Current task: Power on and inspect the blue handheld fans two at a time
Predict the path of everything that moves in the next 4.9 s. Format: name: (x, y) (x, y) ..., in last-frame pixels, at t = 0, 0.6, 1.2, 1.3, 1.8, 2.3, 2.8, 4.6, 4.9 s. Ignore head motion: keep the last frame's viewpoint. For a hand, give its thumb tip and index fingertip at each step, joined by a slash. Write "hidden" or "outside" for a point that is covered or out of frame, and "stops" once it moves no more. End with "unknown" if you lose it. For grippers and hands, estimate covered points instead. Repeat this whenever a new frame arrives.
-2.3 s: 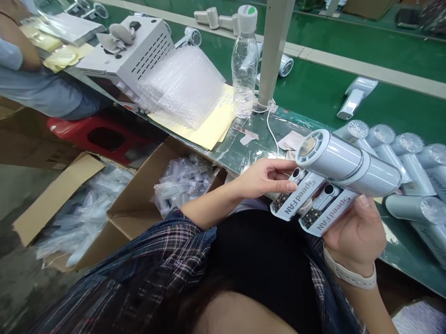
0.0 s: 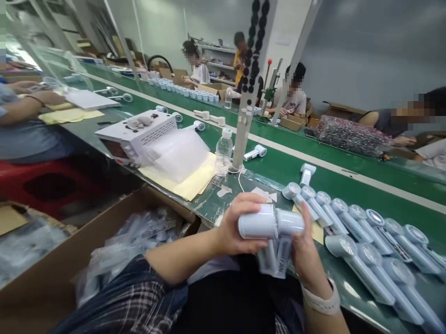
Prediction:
light blue handheld fan: (259, 232) (302, 229) (313, 239) stops
light blue handheld fan: (286, 237) (326, 244) (330, 243) stops
light blue handheld fan: (255, 152) (262, 151) (301, 166) (307, 169) (271, 155) (251, 190) (235, 187) (239, 218) (245, 203)
light blue handheld fan: (307, 173) (307, 173) (318, 174) (321, 177) (294, 155) (255, 190) (228, 186) (284, 208) (301, 215)
white charging cable: (240, 183) (240, 183) (252, 201) (254, 204) (261, 215) (232, 238) (230, 246) (244, 181) (244, 181)
left hand: (267, 249)/(261, 206) (271, 163)/(269, 157) (316, 178)/(306, 171) (320, 182)/(307, 171) (285, 160)/(281, 156) (231, 180)/(254, 200) (206, 180)/(238, 196) (249, 219)/(252, 207) (254, 219)/(257, 209)
right hand: (293, 229)/(301, 200) (292, 231)/(295, 218) (264, 236)/(261, 225) (263, 237)/(261, 230) (276, 223)/(266, 220) (245, 233)/(248, 251) (242, 233)/(241, 242) (269, 233)/(271, 220) (283, 229)/(282, 219)

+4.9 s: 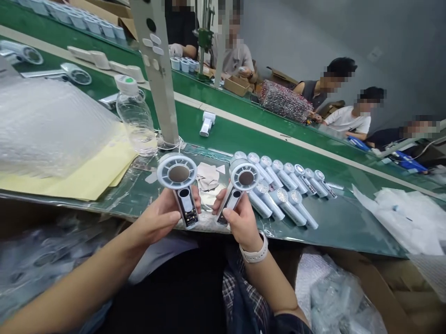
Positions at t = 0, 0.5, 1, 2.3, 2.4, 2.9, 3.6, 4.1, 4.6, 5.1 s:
light blue handheld fan: (181, 188) (188, 193) (185, 193) (187, 194) (186, 194) (184, 195) (181, 196) (183, 194) (194, 199) (188, 210)
light blue handheld fan: (237, 188) (233, 193) (229, 193) (225, 198) (225, 197) (225, 197) (223, 198) (222, 199) (226, 199) (223, 202)
left hand: (184, 207)/(193, 193) (192, 217)/(191, 197) (189, 222)/(191, 196) (194, 210)/(193, 198) (192, 208)/(192, 197) (188, 209)/(190, 198) (181, 213)/(188, 197) (191, 216)/(186, 199) (188, 224)/(191, 197) (191, 245)/(203, 212)
right hand: (221, 207)/(224, 195) (220, 207)/(223, 198) (214, 211)/(219, 196) (215, 208)/(215, 200) (215, 207)/(214, 199) (214, 209)/(216, 201) (213, 209)/(215, 202) (213, 210)/(215, 203) (232, 197)/(218, 201) (231, 202)/(220, 203)

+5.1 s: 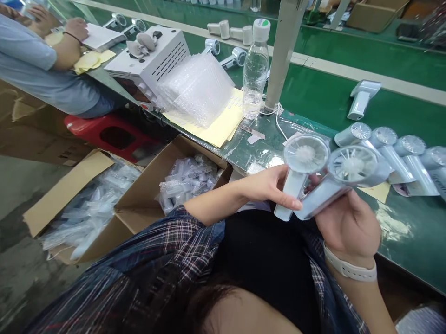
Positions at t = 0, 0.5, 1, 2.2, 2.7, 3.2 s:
light blue handheld fan: (298, 173) (303, 169) (309, 170) (300, 193) (299, 193) (300, 140)
light blue handheld fan: (338, 180) (349, 187) (348, 185) (346, 216) (381, 214) (425, 212)
left hand: (306, 210)/(308, 181) (301, 176)/(308, 166) (302, 185)/(295, 168) (306, 188)/(313, 185) (298, 215)/(310, 172) (313, 159)/(293, 116)
right hand: (351, 184)/(332, 179) (363, 184)/(340, 183) (355, 181)/(344, 169) (315, 218)/(341, 191) unknown

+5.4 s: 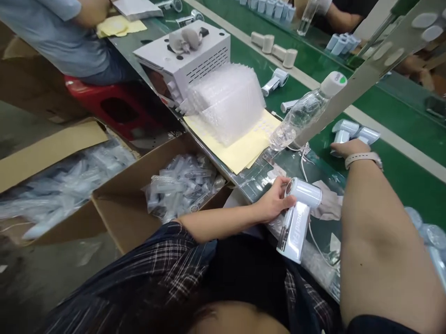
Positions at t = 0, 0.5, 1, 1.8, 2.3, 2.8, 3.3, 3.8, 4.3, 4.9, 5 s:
light blue handheld fan: (298, 215) (302, 211) (331, 274) (342, 292) (311, 267) (298, 249) (304, 247) (324, 299) (323, 296) (318, 289) (316, 288)
light blue handheld fan: (367, 138) (346, 180) (341, 193) stops
light blue handheld fan: (344, 134) (322, 175) (322, 187) stops
left hand: (297, 197)/(293, 185) (303, 208)/(299, 188) (348, 265)/(335, 212) (356, 273)/(347, 225) (245, 140)/(247, 140) unknown
right hand: (330, 142)/(341, 145) (326, 195)/(329, 194) outside/(310, 283) outside/(314, 304) (330, 322)/(294, 270) (330, 305)/(296, 259) (332, 311)/(304, 255) outside/(305, 286) outside/(301, 289) outside/(301, 291) outside/(298, 288)

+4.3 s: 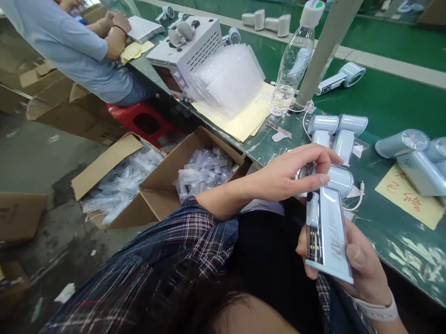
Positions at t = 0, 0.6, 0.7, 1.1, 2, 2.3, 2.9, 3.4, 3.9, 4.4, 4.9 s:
light blue handheld fan: (329, 219) (326, 218) (324, 218) (323, 218) (321, 190) (303, 175) (318, 167) (278, 165) (201, 154) hidden hidden
light blue handheld fan: hidden hidden hidden hidden hidden (341, 65) (341, 65) (341, 65) (341, 65) (345, 70) (371, 90)
light blue handheld fan: (342, 78) (342, 78) (342, 78) (342, 78) (342, 78) (342, 78) (342, 78) (342, 78) (342, 78) (342, 78) outside
white charging cable: (354, 206) (354, 206) (354, 206) (354, 206) (354, 206) (354, 206) (354, 206) (354, 206) (320, 194) (320, 190) (328, 184)
clear bubble wrap bag: hidden hidden hidden (241, 96) (266, 140) (265, 138) (301, 112) (278, 161) (201, 152) hidden hidden
left hand: (340, 183)/(319, 180) (328, 182)/(315, 181) (328, 185)/(317, 178) (249, 105)/(256, 104) (289, 159)/(287, 160) (290, 155)/(295, 146) (299, 162)/(318, 162) (294, 140)/(305, 110) (204, 97)/(204, 86) (375, 86)/(366, 77) (393, 101)/(381, 96)
right hand: (348, 247)/(306, 215) (341, 243)/(306, 216) (334, 244)/(303, 216) (337, 258)/(297, 207) (305, 210)/(312, 197) (307, 197)/(313, 174) (309, 189)/(317, 175) (297, 232)/(290, 176) (354, 188)/(360, 196) (360, 181)/(357, 188) (364, 183)/(352, 181)

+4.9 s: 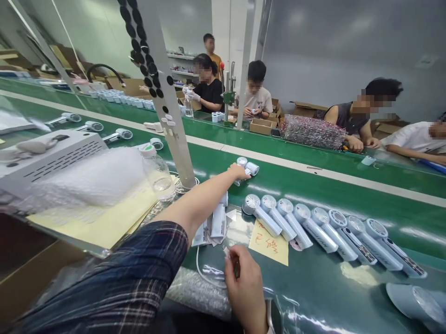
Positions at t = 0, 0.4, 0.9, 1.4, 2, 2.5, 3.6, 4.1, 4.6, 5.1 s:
light blue handheld fan: (240, 168) (221, 162) (175, 237) (175, 240) (160, 242) (144, 258) (133, 285) outside (143, 296) (147, 315)
light blue handheld fan: (250, 171) (228, 162) (178, 242) (176, 240) (165, 244) (150, 253) (141, 289) outside (151, 320) (145, 263)
white charging cable: (203, 274) (211, 280) (197, 300) (179, 312) (178, 330) (182, 329) hidden hidden hidden hidden
small grey wiping cloth: hidden hidden hidden hidden hidden hidden (239, 211) (227, 265) (195, 221) (186, 199)
left hand: (250, 174)/(246, 171) (230, 169)/(227, 163) (103, 260)/(183, 244) (119, 241)/(177, 251) (93, 236)/(155, 256) (61, 291)/(159, 262) (81, 283)/(144, 297) (153, 300)/outside (122, 270)/(146, 320) outside/(114, 312)
right hand: (230, 256)/(225, 257) (232, 250)/(231, 242) (181, 309)/(192, 325) (169, 311)/(176, 326) (171, 306)/(175, 322) (179, 299)/(184, 315) (221, 217)/(223, 217) (171, 311)/(168, 280) (127, 243)/(159, 247) (157, 305)/(173, 257)

